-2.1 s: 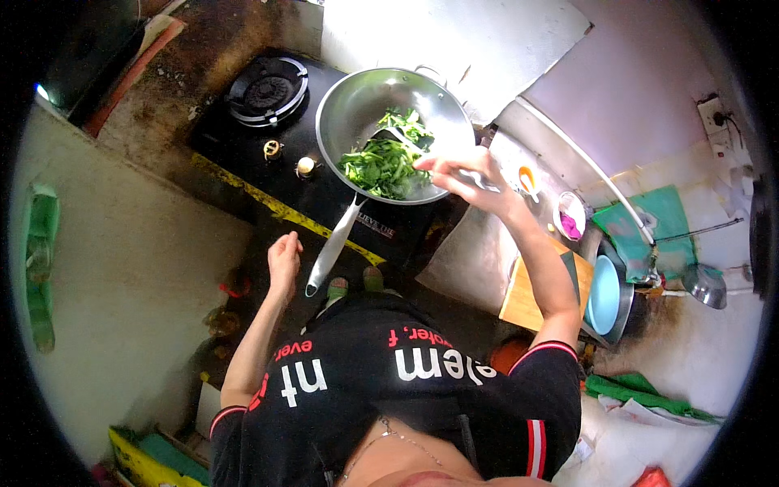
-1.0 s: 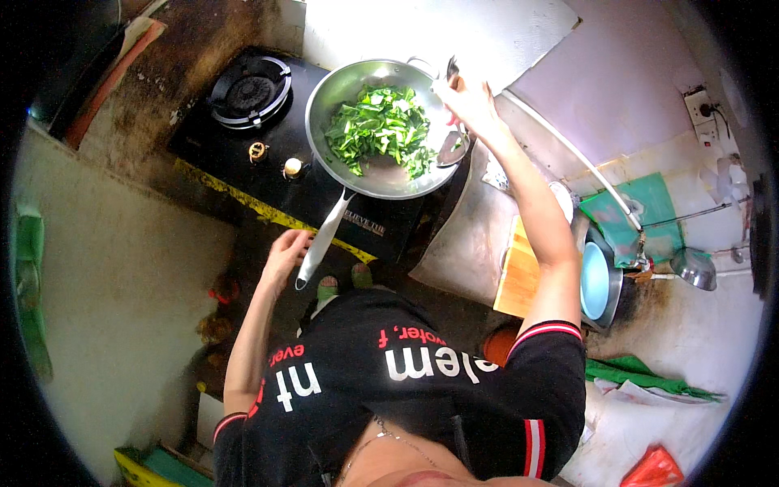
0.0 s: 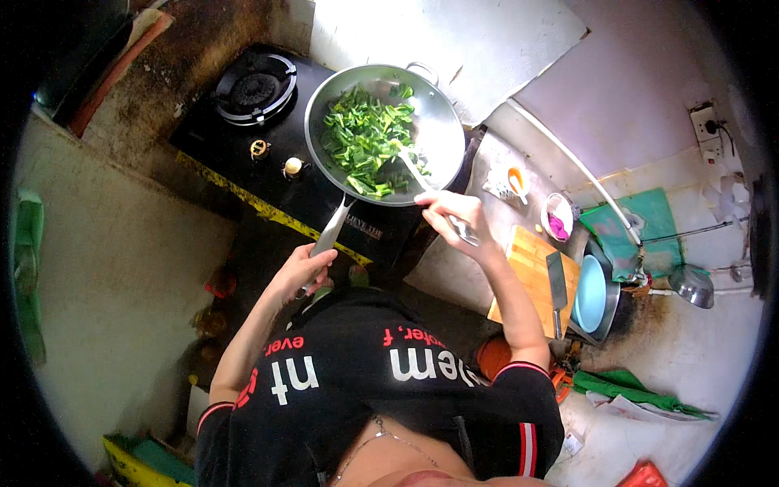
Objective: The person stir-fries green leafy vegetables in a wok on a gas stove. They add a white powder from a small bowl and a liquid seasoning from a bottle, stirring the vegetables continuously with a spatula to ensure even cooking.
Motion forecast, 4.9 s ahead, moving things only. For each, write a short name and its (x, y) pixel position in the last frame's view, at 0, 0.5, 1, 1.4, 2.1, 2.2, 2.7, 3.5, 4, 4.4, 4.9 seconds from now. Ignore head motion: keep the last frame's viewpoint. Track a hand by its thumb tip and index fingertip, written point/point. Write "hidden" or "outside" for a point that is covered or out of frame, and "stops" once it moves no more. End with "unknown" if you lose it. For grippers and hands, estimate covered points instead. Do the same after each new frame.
metal spatula: (426, 186) (425, 95) (381, 112) (412, 192) (454, 199) (430, 200) (389, 161) (390, 139) (430, 198) (395, 158) (423, 162)
chopped green leafy vegetables: (370, 139) (371, 133) (360, 148) (377, 151) (371, 156) (371, 153) (375, 138) (384, 137) (385, 134) (381, 128) (380, 136)
right hand: (431, 214)/(436, 217) (419, 81)/(416, 82) (393, 119)/(386, 122) (419, 218)/(427, 219) (453, 207)/(456, 214) (438, 228)/(444, 232) (396, 177)/(395, 183) (390, 155)/(386, 153) (438, 218)/(441, 225) (399, 178)/(403, 185) (439, 172)/(429, 170)

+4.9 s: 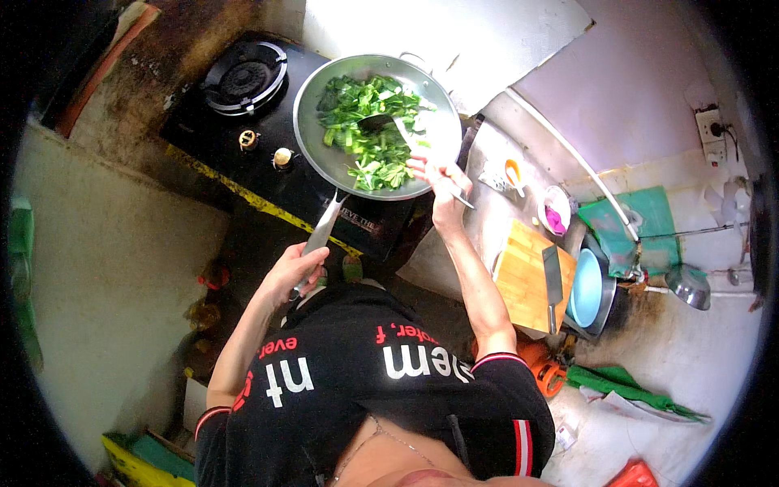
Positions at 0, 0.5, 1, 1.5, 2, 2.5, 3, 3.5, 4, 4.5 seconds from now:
metal spatula: (416, 153) (436, 150) (401, 163) (426, 99) (413, 89) (409, 155) (399, 151) (424, 178) (414, 121) (381, 161)
chopped green leafy vegetables: (371, 127) (366, 126) (368, 124) (363, 129) (363, 141) (368, 149) (365, 125) (363, 135) (367, 132) (373, 125)
right hand: (433, 165)/(422, 162) (436, 169)/(433, 164) (405, 188)/(408, 195) (422, 94)/(430, 104) (417, 92)/(411, 90) (422, 172)/(425, 178) (402, 169)/(406, 177) (431, 195)/(435, 204) (417, 130)/(413, 123) (377, 175)/(379, 178)

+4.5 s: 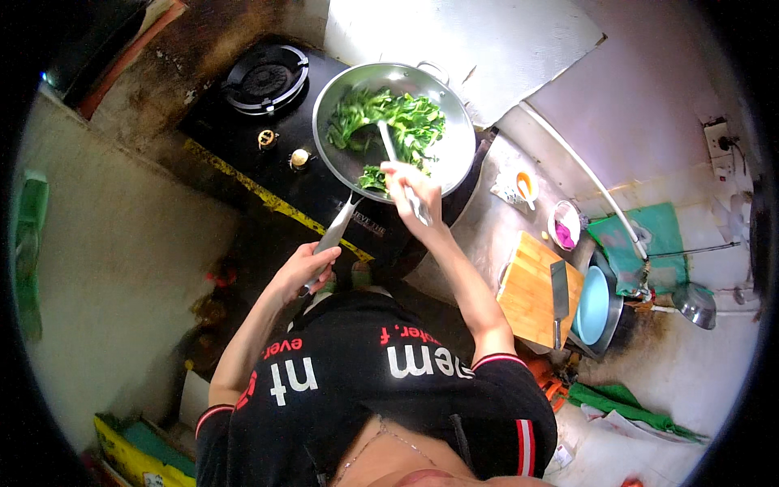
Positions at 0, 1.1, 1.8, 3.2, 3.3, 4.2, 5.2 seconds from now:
metal spatula: (396, 166) (404, 128) (389, 142) (415, 165) (439, 190) (398, 173) (423, 187)
right hand: (391, 179)/(393, 182) (412, 137)/(404, 144) (410, 144)/(397, 146) (431, 175)/(426, 183) (450, 201)/(449, 211) (398, 191)/(399, 194) (430, 208)/(436, 213)

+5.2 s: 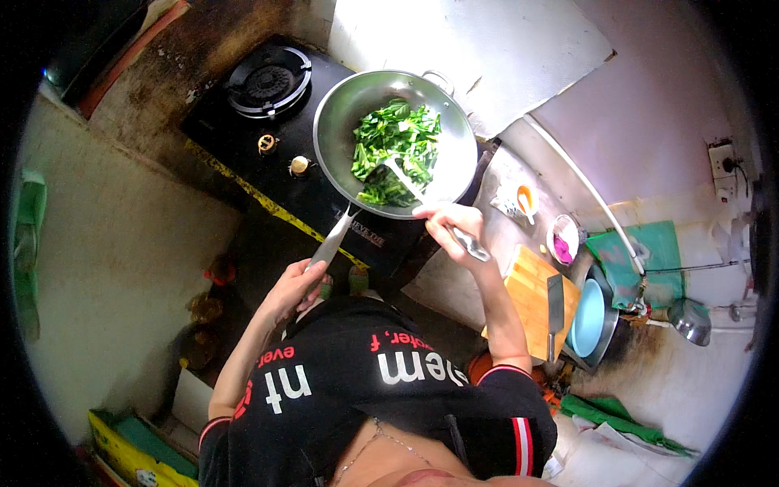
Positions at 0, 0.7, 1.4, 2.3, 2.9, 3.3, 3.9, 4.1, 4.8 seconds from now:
metal spatula: (425, 202) (424, 211) (470, 215) (422, 193) (423, 168) (439, 179) (402, 169) (427, 199) (409, 217)
clear plastic seasoning container: (27, 241) (27, 241) (27, 241) (27, 241) (27, 241) (29, 236) (172, 210) (240, 195) (324, 170)
small white plastic spoon: hidden hidden hidden hidden hidden hidden (176, 222) (245, 211) (326, 182)
chopped green leafy vegetables: (396, 149) (391, 154) (380, 158) (367, 146) (369, 153) (385, 152) (389, 150) (392, 154) (397, 150)
left hand: (327, 261)/(324, 279) (334, 280)/(321, 263) (339, 275)/(326, 269) (189, 250)/(198, 256) (32, 261)/(33, 252) (28, 269)/(37, 252) (160, 265)/(175, 253) (222, 241)/(235, 245) (301, 203)/(307, 212)
right hand: (431, 224)/(436, 229) (424, 232)/(429, 239) (476, 219)/(471, 231) (425, 209)/(429, 216) (424, 173)/(421, 171) (439, 186)/(437, 186) (403, 189)/(406, 192) (419, 224)/(427, 228) (402, 246)/(404, 239)

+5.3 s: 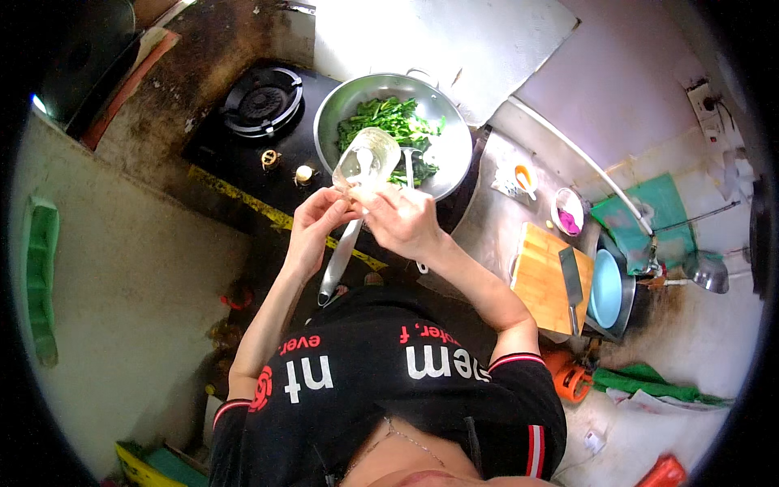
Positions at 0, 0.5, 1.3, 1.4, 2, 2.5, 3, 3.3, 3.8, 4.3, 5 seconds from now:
clear plastic seasoning container: (366, 162) (359, 180) (355, 180) (353, 177) (307, 168) (303, 174) (331, 169) (334, 176) (333, 190) (342, 193) (326, 188)
small white plastic spoon: (365, 168) (391, 170) (367, 180) (372, 177) (408, 100) (443, 123) (430, 120) (381, 150) (346, 211) (362, 193) (370, 164)
left hand: (343, 201)/(347, 204) (338, 231)/(337, 224) (333, 219)/(333, 216) (332, 215)/(332, 213) (292, 205)/(299, 208) (288, 213)/(294, 218) (309, 205)/(315, 213) (312, 218)/(316, 221) (308, 232)/(311, 232) (316, 237)/(316, 232) (297, 214)/(304, 221)
right hand: (364, 210)/(358, 190) (408, 170)/(407, 168) (403, 170)/(388, 175) (408, 170)/(393, 174) (447, 106)/(440, 106) (472, 118)/(468, 120) (440, 116)/(435, 118) (427, 144)/(415, 145) (368, 210)/(362, 206) (384, 188)/(378, 191) (421, 150)/(407, 155)

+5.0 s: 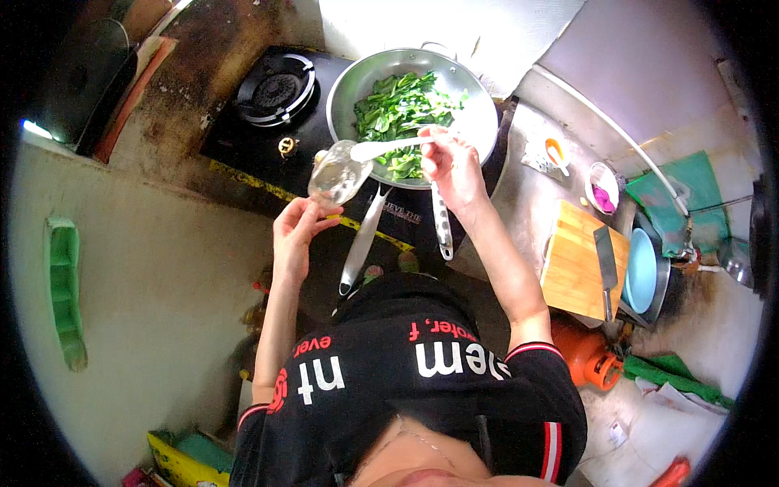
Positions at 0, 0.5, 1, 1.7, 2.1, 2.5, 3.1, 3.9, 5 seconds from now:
metal spatula: (436, 195) (436, 195) (436, 195) (410, 192) (415, 177) (421, 167) (458, 108) (446, 146) (439, 163)
clear plastic seasoning container: (340, 174) (312, 182) (328, 172) (260, 190) (95, 314) (69, 310) (65, 285) stops
small white plastic spoon: (385, 146) (431, 130) (407, 103) (270, 200) (100, 312) (72, 307) hidden hidden hidden
chopped green leafy vegetables: (403, 119) (403, 119) (403, 119) (403, 119) (393, 129) (398, 128) (403, 123) (400, 148) (395, 134)
left hand: (313, 204)/(321, 210) (294, 212)/(302, 219) (316, 199)/(321, 205) (248, 230)/(265, 232) (100, 339)/(112, 330) (70, 330)/(81, 320) (199, 273)/(207, 268) (374, 249)/(372, 247) (374, 252)/(373, 251)
right hand: (439, 128)/(425, 134) (463, 120)/(459, 120) (426, 98)/(423, 97) (442, 206)/(406, 190) (420, 210)/(425, 190) (425, 192)/(433, 176) (458, 101)/(467, 106) (455, 159)/(451, 159) (455, 178)/(450, 177)

